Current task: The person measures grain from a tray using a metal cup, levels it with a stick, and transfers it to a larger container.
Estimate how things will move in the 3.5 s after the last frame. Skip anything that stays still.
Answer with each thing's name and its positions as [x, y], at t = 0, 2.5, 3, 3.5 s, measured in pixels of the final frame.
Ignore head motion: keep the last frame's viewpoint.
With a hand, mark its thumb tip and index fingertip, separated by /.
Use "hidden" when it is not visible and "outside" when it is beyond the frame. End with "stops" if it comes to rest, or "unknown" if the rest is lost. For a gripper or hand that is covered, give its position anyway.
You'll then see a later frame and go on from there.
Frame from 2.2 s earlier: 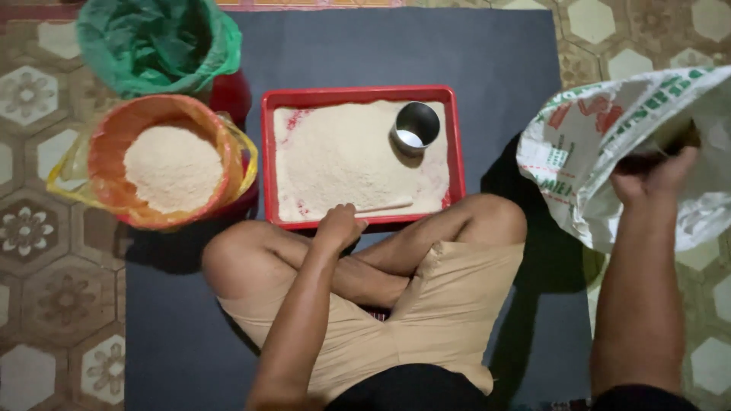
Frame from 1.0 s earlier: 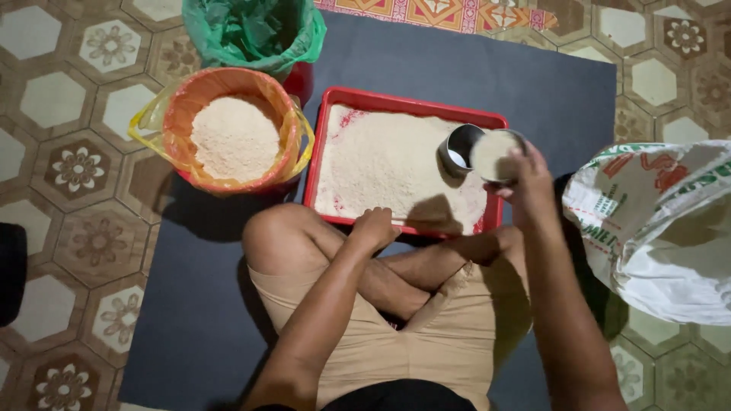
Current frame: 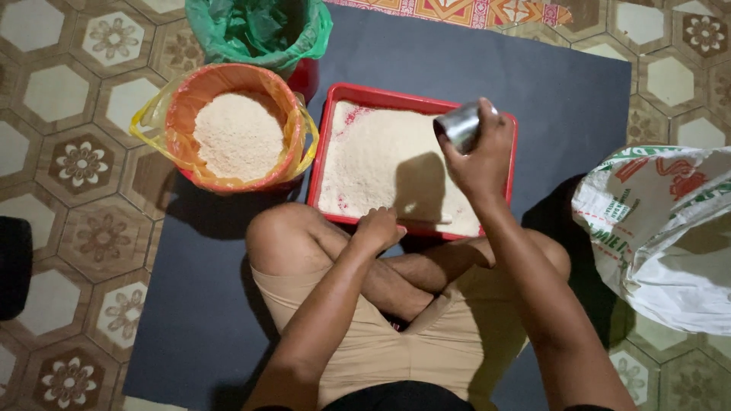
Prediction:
left hand: [403, 231]/[390, 220] [396, 242]/[388, 233] [422, 225]/[407, 214] [414, 219]/[403, 209]

